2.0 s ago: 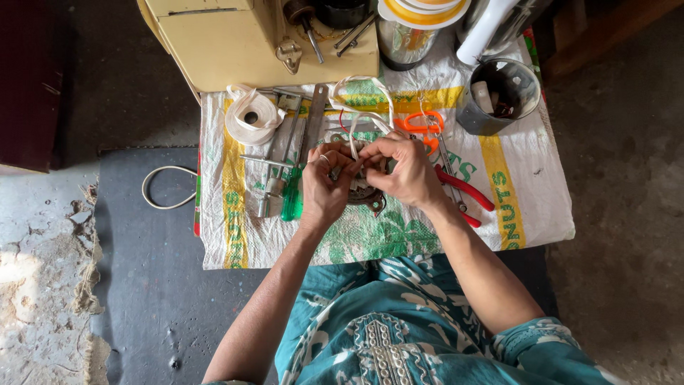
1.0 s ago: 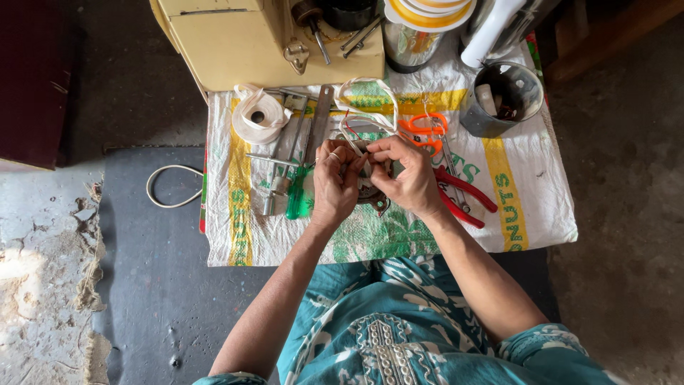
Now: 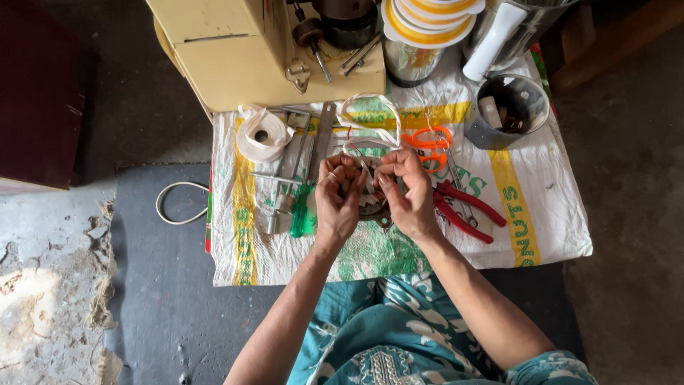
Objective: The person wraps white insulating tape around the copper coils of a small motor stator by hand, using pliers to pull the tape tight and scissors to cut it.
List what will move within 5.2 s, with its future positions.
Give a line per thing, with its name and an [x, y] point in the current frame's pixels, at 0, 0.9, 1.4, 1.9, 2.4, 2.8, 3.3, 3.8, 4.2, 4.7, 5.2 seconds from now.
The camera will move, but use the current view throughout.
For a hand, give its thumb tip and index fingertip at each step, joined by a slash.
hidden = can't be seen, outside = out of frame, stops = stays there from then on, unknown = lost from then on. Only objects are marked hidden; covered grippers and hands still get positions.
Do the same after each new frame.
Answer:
left hand: [366, 173]/[363, 173] [367, 177]/[362, 176] [369, 167]/[355, 157] [365, 148]/[360, 157] [361, 149]/[355, 156] [356, 150]/[353, 155] [358, 147]/[349, 155] [356, 137]/[349, 143] [386, 119]/[356, 122] [370, 198]/[365, 190] [366, 198]/[364, 190]
right hand: [380, 172]/[384, 160] [377, 189]/[378, 186] [377, 188]/[376, 184] [380, 186]/[377, 182] [376, 189]/[375, 176] [387, 173]/[389, 167] [383, 186]/[376, 170] [368, 188]/[377, 181] [370, 180]/[381, 179] stops

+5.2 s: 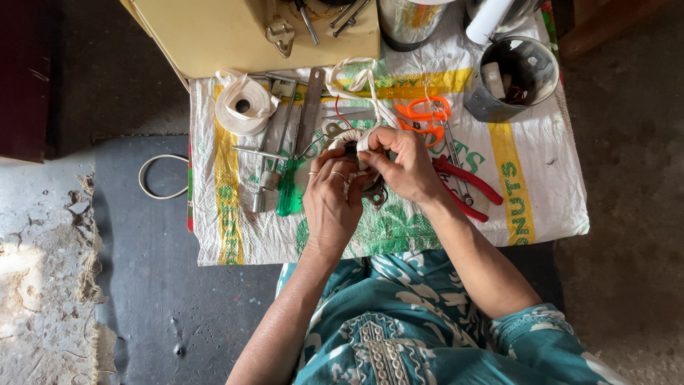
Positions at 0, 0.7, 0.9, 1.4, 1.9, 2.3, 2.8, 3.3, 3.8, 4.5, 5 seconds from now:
small motor stator with copper coils: [356, 164] [355, 165] [355, 164] [358, 164] [358, 165] [357, 164] [356, 166] [355, 165] [353, 160] [354, 156] [355, 149]
long strip of white insulating tape: [375, 102] [375, 101] [373, 102] [380, 100] [381, 100] [379, 101] [378, 100] [378, 99] [378, 103] [389, 105] [386, 101]
left hand: [359, 178]/[357, 170] [362, 179]/[355, 175] [365, 179]/[355, 168] [362, 184]/[358, 165] [356, 182]/[357, 170] [357, 183]/[357, 171] [351, 187]/[355, 172] [373, 185]/[365, 167] [360, 182]/[358, 165] [352, 175]/[353, 170] [353, 161]/[353, 153]
right hand: [361, 156]/[371, 159] [362, 156]/[375, 159] [364, 159]/[373, 161] [362, 155]/[374, 157] [361, 154]/[377, 158] [362, 157]/[376, 161] [363, 158]/[375, 161] [361, 155]/[374, 159] [361, 160]/[365, 160] [398, 157]/[405, 140] [366, 185]/[375, 176]

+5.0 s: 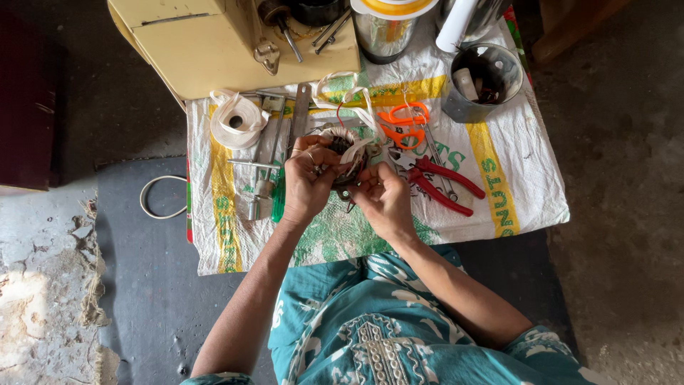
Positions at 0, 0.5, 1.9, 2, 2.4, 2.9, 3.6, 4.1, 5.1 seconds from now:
left hand: [340, 169]/[339, 162] [341, 173]/[339, 165] [353, 156]/[345, 148] [353, 157]/[344, 148] [353, 157]/[344, 150] [353, 157]/[345, 151] [352, 155]/[343, 151] [354, 156]/[345, 152] [344, 149]/[338, 145]
right hand: [354, 191]/[362, 182] [379, 187]/[383, 181] [360, 188]/[359, 166] [362, 187]/[359, 166] [364, 187]/[358, 167] [362, 187]/[359, 165] [355, 188]/[357, 166] [352, 187]/[357, 170] [391, 195]/[406, 156]

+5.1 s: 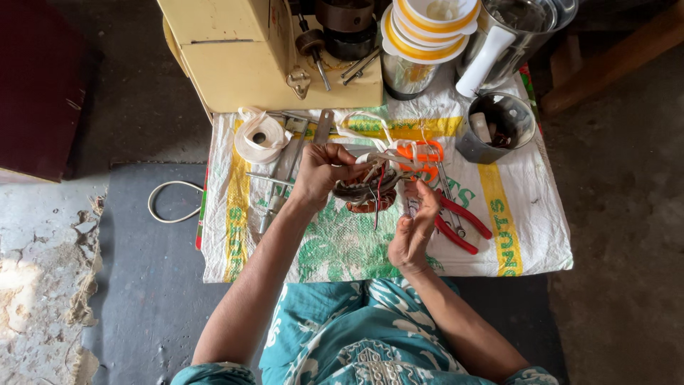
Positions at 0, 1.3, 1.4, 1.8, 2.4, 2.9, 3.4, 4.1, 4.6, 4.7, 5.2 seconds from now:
small motor stator with copper coils: [367, 183] [366, 184] [366, 185] [364, 185] [369, 184] [370, 184] [359, 177] [352, 174] stops
long strip of white insulating tape: [382, 136] [378, 133] [379, 134] [377, 134] [373, 131] [373, 131] [364, 128] [387, 141] [416, 267] [404, 284] [395, 274]
left hand: [359, 171]/[355, 166] [365, 175]/[356, 173] [365, 175]/[355, 173] [368, 175]/[358, 174] [370, 175]/[360, 173] [372, 174]/[361, 174] [363, 178]/[359, 171] [360, 184]/[359, 179] stops
right hand: [403, 218]/[420, 184] [386, 204]/[384, 192] [386, 204]/[385, 192] [365, 200]/[388, 177] [365, 187]/[387, 171] [368, 188]/[387, 171] [370, 164]/[365, 138] [379, 191]/[375, 181] [440, 283]/[430, 275] [418, 295]/[410, 279] [367, 184]/[373, 191]

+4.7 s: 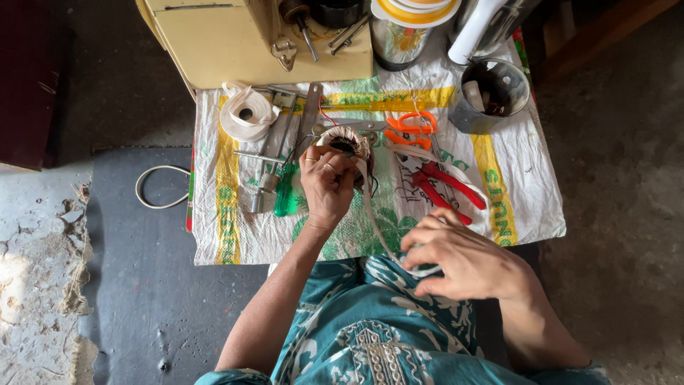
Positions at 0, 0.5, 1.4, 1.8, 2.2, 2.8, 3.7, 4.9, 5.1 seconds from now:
long strip of white insulating tape: [404, 265] [394, 256] [399, 240] [420, 206] [419, 188] [466, 118] [377, 291] [341, 235] [353, 238]
left hand: [353, 167]/[353, 163] [351, 167]/[351, 164] [350, 168]/[353, 162] [353, 169]/[354, 161] [353, 167]/[350, 164] [352, 167]/[349, 164] [351, 168]/[350, 162] [336, 160]/[336, 156] [322, 150]/[318, 149]
right hand: [419, 276]/[410, 261] [361, 167]/[367, 174] [375, 167]/[375, 162] [425, 209]/[422, 196] [426, 191]/[424, 181] [497, 147]/[513, 131] [466, 197]/[473, 187] [351, 237]/[357, 237] [365, 241]/[369, 241]

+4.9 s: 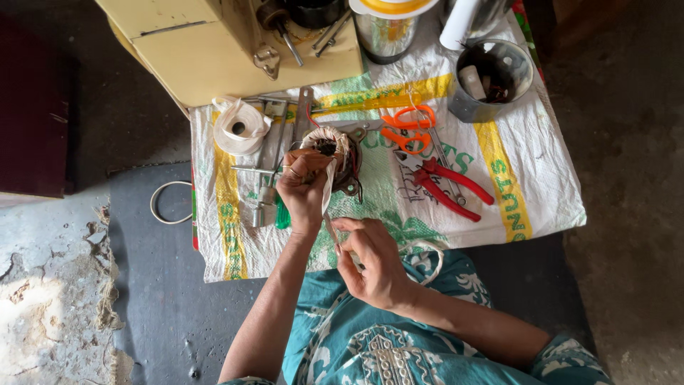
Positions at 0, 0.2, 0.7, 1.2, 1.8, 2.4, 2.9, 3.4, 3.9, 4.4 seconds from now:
small motor stator with copper coils: [330, 158] [325, 155] [335, 158] [344, 157] [350, 156] [354, 154] [355, 154] [354, 155] stops
long strip of white insulating tape: [337, 246] [351, 248] [343, 275] [338, 280] [349, 281] [350, 280] [347, 280] stops
left hand: [330, 167]/[329, 163] [315, 158]/[309, 157] [326, 154]/[321, 154] [336, 154]/[331, 153] [338, 151]/[333, 150] [343, 152]/[336, 149] [347, 149]/[342, 151] [349, 151]/[344, 151] [352, 153]/[347, 154] [356, 159]/[351, 158]
right hand: [346, 249]/[352, 250] [362, 251]/[366, 251] [364, 192]/[364, 193] [362, 184]/[365, 183] [375, 188]/[380, 196] [370, 179]/[373, 186] [366, 179]/[373, 188] [362, 177]/[370, 184] [359, 176]/[367, 175] [361, 180]/[363, 174]

